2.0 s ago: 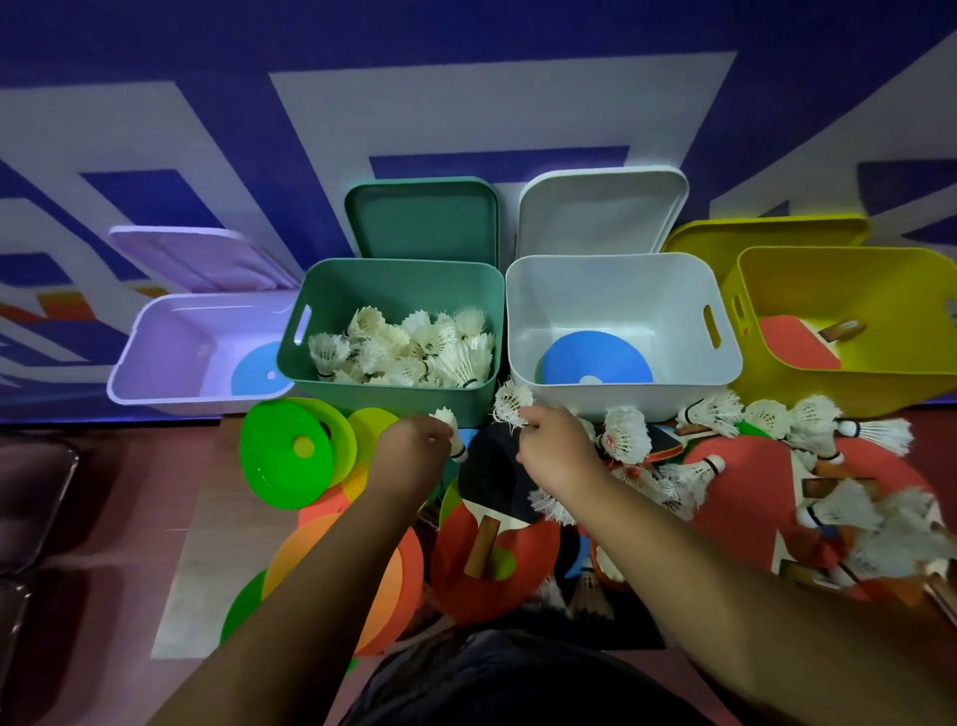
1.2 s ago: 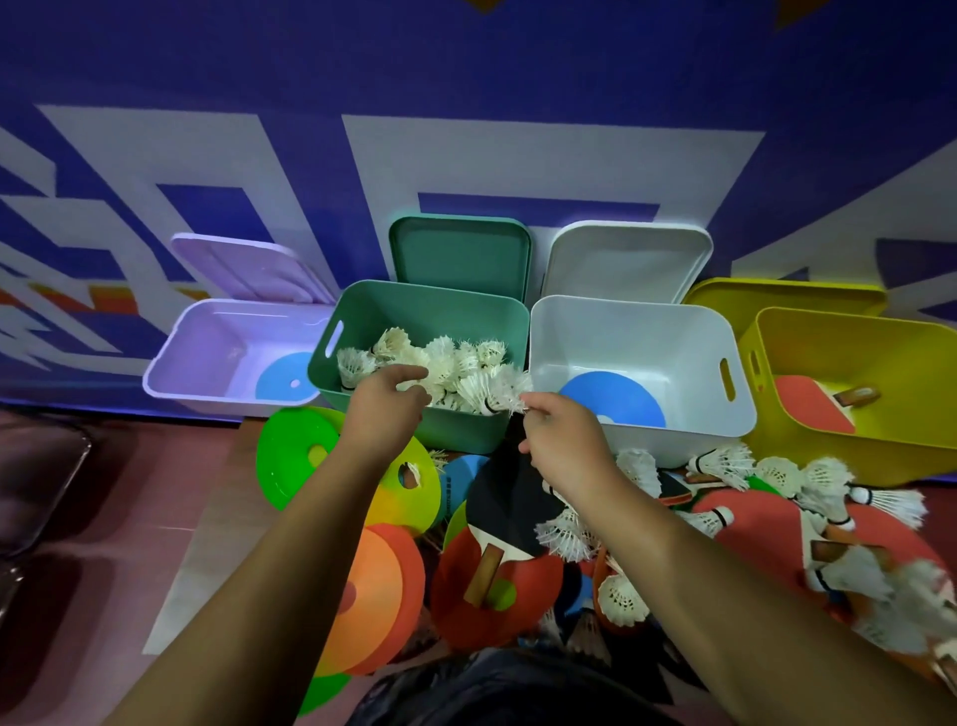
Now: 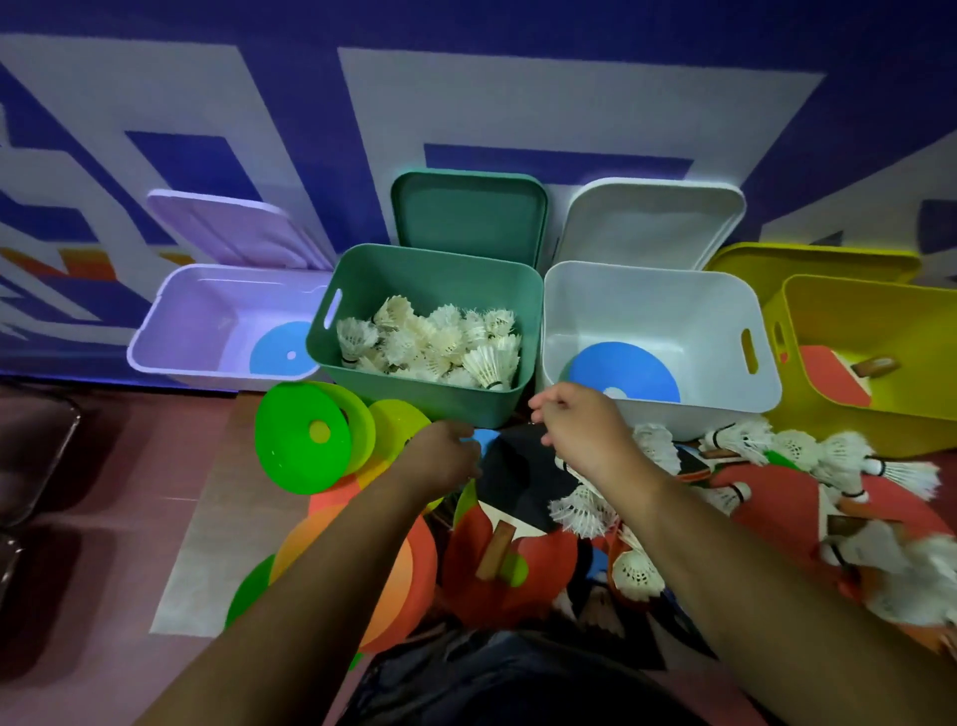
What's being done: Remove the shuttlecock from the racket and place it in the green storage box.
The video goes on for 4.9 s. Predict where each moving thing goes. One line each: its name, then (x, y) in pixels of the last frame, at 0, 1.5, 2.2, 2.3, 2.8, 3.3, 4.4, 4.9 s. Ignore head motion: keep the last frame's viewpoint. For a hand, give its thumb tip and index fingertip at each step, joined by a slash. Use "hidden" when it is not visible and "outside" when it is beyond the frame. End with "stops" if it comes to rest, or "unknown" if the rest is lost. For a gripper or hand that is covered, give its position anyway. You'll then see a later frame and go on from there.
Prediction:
white shuttlecock: hidden hidden (424, 413) (418, 405) (423, 399) (393, 432) (413, 328) (371, 249)
white shuttlecock: (580, 510) (561, 515) (524, 481) (519, 475) (496, 449) (469, 505) (485, 313) (485, 313)
yellow disc cone: (395, 434) (395, 434) (435, 483) (442, 475) (416, 479) stops
left hand: (476, 457)/(480, 452) (454, 474)/(445, 476) (398, 443)/(410, 421) (392, 438)/(404, 419) (388, 441)/(399, 413) (401, 466)/(403, 449) (386, 337)/(385, 339) (360, 281)/(354, 254)
right hand: (553, 407)/(529, 407) (589, 519)/(568, 503) (556, 465)/(536, 461) (548, 459)/(528, 455) (524, 425)/(495, 421) (490, 472)/(456, 462) (535, 343)/(521, 345) (514, 365)/(495, 365)

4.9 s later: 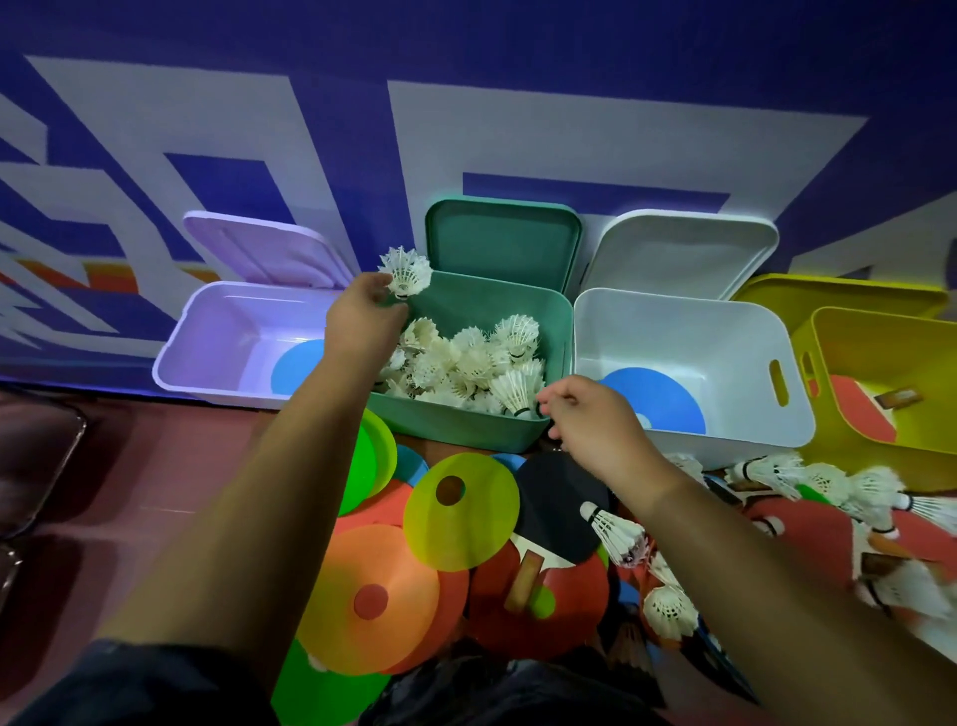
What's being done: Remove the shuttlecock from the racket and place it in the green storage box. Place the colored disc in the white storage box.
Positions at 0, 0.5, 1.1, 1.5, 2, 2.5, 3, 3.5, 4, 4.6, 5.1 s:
white shuttlecock: (404, 272) (404, 319) stops
yellow disc cone: (461, 510) (461, 510) (441, 525) (414, 526) (404, 548) (402, 568) (461, 544) (455, 555) (482, 573) (509, 462) (500, 432)
stack of orange, red and green disc cones: (374, 599) (374, 599) (374, 599) (377, 583) (386, 593) (371, 594) (361, 586) (363, 561) (404, 509) (410, 468) (433, 464)
left hand: (400, 308)/(393, 280) (384, 395)/(392, 393) (335, 570)/(332, 553) (299, 632)/(275, 632) (307, 623)/(268, 641) (307, 656)/(295, 653) (298, 648)/(294, 633) (290, 612)/(280, 597) (345, 563)/(347, 542) (374, 507)/(367, 484) (397, 485)/(388, 457)
right hand: (555, 397)/(535, 397) (494, 425)/(477, 436) (465, 524)/(453, 494) (414, 539)/(454, 494) (392, 564)/(451, 524) (406, 519)/(422, 550) (473, 471)/(467, 517) (467, 476)/(483, 545) (463, 462)/(451, 506) (497, 408)/(475, 434) (459, 459)/(464, 430)

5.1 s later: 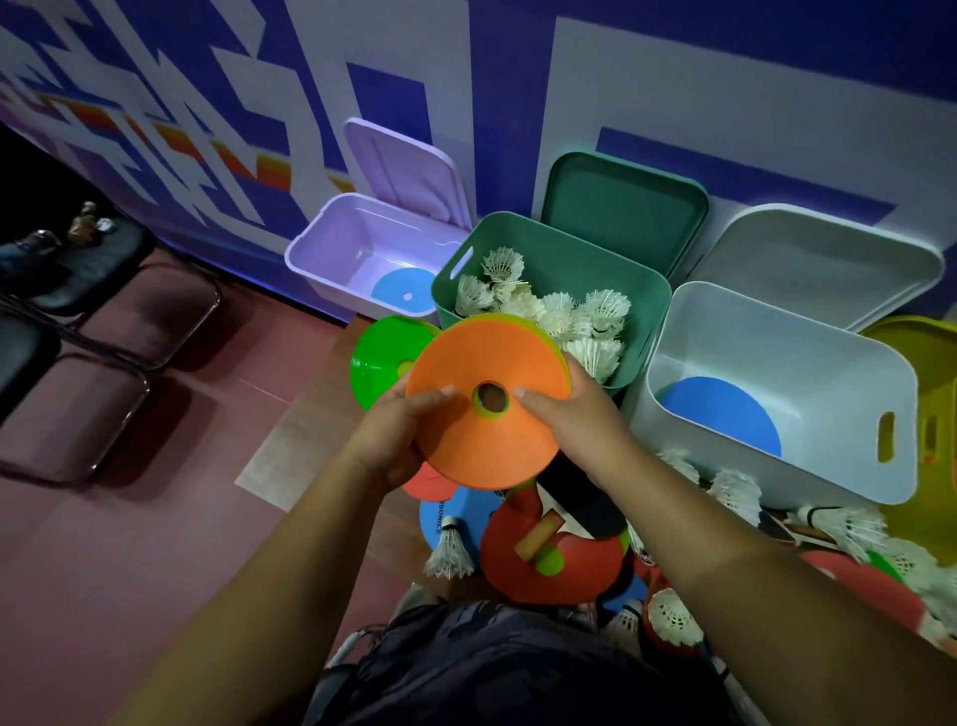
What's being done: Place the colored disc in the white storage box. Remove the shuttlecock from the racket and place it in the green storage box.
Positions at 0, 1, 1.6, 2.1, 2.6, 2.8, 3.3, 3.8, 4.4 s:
stack of orange, red and green disc cones: (489, 400) (595, 391) (807, 400) (727, 407) stops
white shuttlecock: (644, 520) (644, 520) (644, 520) (644, 520) (644, 520) (645, 520) (611, 482) (541, 425) (498, 297)
white shuttlecock: hidden hidden hidden hidden (746, 507) (739, 501) (688, 478) (620, 404) (618, 330)
left hand: (454, 395)/(453, 371) (563, 361)/(566, 360) (656, 391)/(663, 390) (587, 421)/(593, 420) (661, 559)/(677, 546) (665, 595)/(677, 562) (616, 517)/(610, 505) (550, 444)/(538, 447) (491, 309)/(490, 314)
right hand: (516, 387)/(528, 362) (675, 420)/(660, 417) (892, 446)/(870, 445) (819, 471)/(801, 462) (760, 521)/(743, 499) (750, 541)/(733, 510) (727, 520)/(721, 495) (653, 425)/(649, 426) (644, 337)/(646, 320)

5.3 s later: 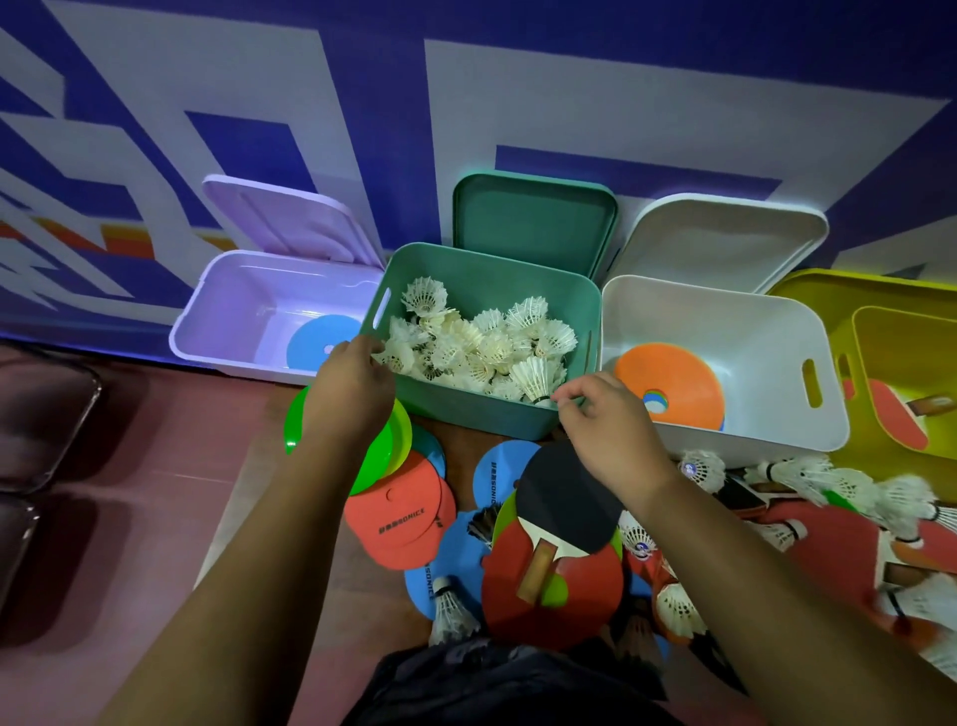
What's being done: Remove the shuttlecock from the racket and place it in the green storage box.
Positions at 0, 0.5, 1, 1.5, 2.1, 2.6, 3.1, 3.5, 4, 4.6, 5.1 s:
white shuttlecock: (452, 615) (452, 615) (458, 617) (485, 559) (583, 553) (532, 496) (451, 342) (432, 346) hidden hidden hidden
white shuttlecock: (639, 536) (639, 536) (639, 536) (638, 535) (638, 531) (612, 499) (546, 391) (523, 353) (507, 309) (561, 341) hidden
left hand: (376, 368)/(378, 350) (409, 500)/(414, 487) (464, 632)/(456, 584) (501, 568)/(477, 538) (593, 552)/(573, 525) (523, 487)/(517, 481) (430, 338)/(433, 335) (411, 355)/(420, 364) (379, 351)/(393, 353) (511, 401)/(516, 408) (702, 521)/(699, 530)
right hand: (567, 399)/(553, 400) (518, 507)/(510, 514) (556, 564)/(553, 587) (647, 558)/(640, 546) (667, 567)/(654, 563) (633, 502)/(622, 499) (567, 389)/(557, 385) (544, 345)/(534, 348) (500, 308)/(496, 295) (628, 403)/(612, 397) (834, 549)/(811, 536)

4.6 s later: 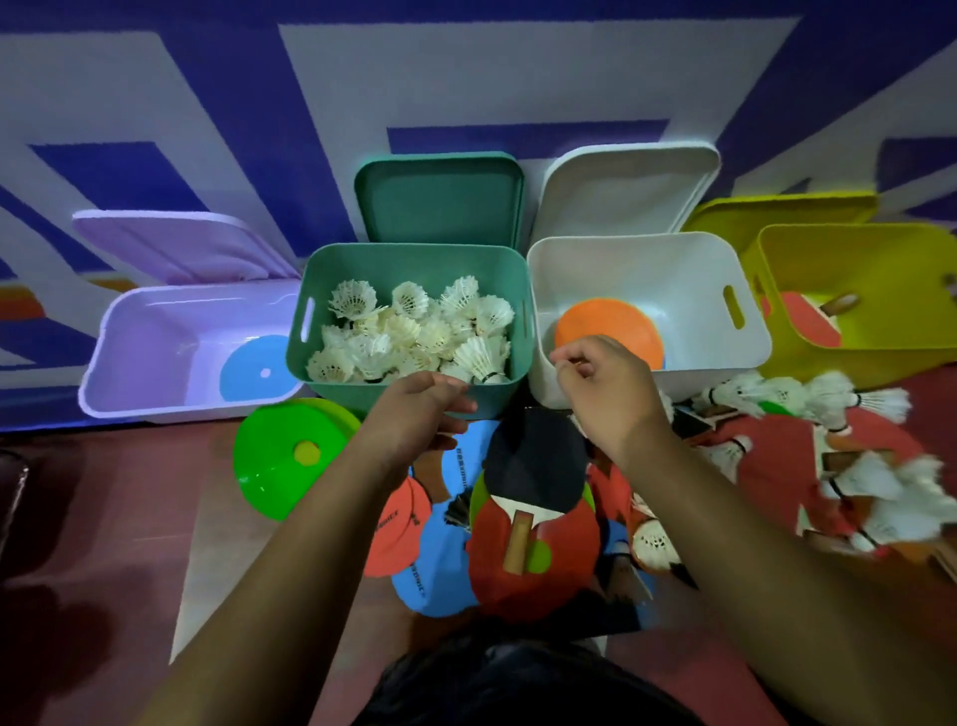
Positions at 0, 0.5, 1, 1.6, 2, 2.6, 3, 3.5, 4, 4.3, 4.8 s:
white shuttlecock: hidden (702, 482) (702, 482) (694, 468) (650, 440) (505, 395) (390, 363) (372, 354) hidden hidden hidden
white shuttlecock: (724, 455) (724, 455) (724, 455) (722, 461) (687, 461) (617, 397) (526, 353) (538, 304) (494, 321) stops
left hand: (455, 385)/(462, 392) (656, 458)/(656, 467) (762, 512)/(735, 480) (732, 480)/(722, 469) (682, 460)/(678, 427) (520, 412)/(485, 391) (393, 374)/(351, 359) (379, 370)/(360, 356) (395, 372)/(384, 363) (427, 378)/(433, 371) (583, 431)/(575, 445)
right hand: (567, 362)/(552, 360) (774, 455)/(754, 448) (819, 503)/(802, 502) (789, 475)/(780, 439) (727, 452)/(722, 442) (650, 398)/(645, 381) (570, 350)/(538, 329) (554, 323)/(537, 321) (532, 323)/(528, 334) (577, 345)/(570, 349) (729, 407)/(716, 409)

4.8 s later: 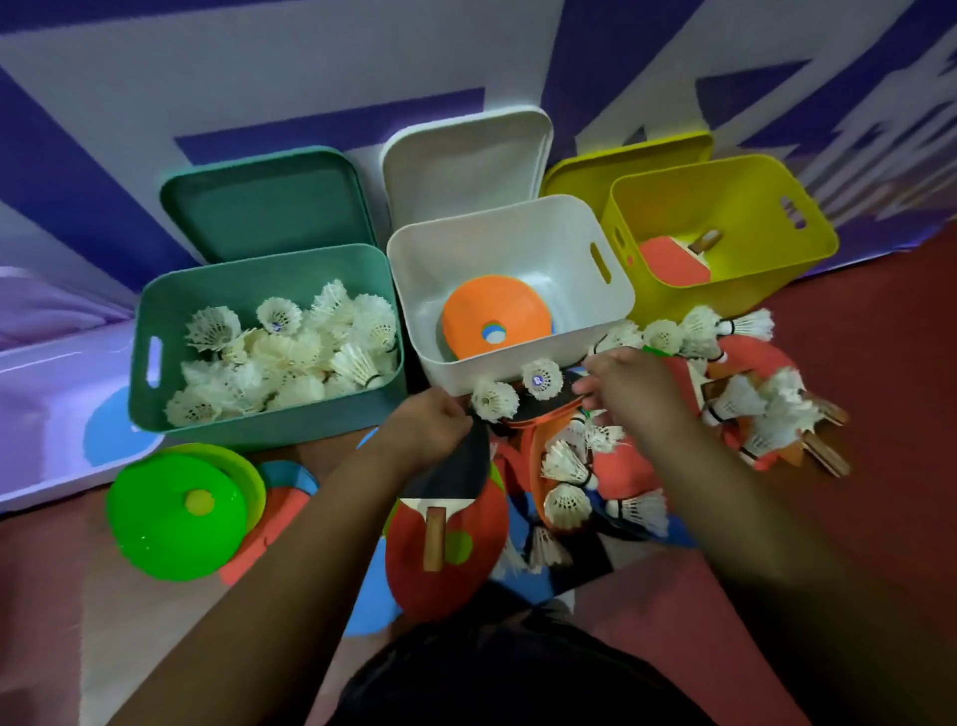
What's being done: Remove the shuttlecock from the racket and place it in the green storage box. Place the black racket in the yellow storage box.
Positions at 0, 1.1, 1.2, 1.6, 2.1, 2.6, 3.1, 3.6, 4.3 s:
black table tennis racket: (541, 404) (565, 403) (580, 393) (670, 357) (719, 255) (683, 257) (684, 265) stops
left hand: (467, 417)/(461, 433) (527, 401)/(533, 447) (543, 384)/(546, 419) (639, 380)/(636, 401) (656, 337)/(659, 347) (637, 318)/(633, 329) (647, 364)/(652, 363) (600, 441)/(610, 425) (604, 396)/(619, 396)
right hand: (595, 364)/(585, 368) (631, 382)/(616, 400) (656, 380)/(636, 400) (769, 353)/(750, 358) (788, 243)/(776, 255) (743, 244)/(734, 250) (775, 304)/(760, 300) (795, 399)/(780, 396) (809, 434)/(814, 424)

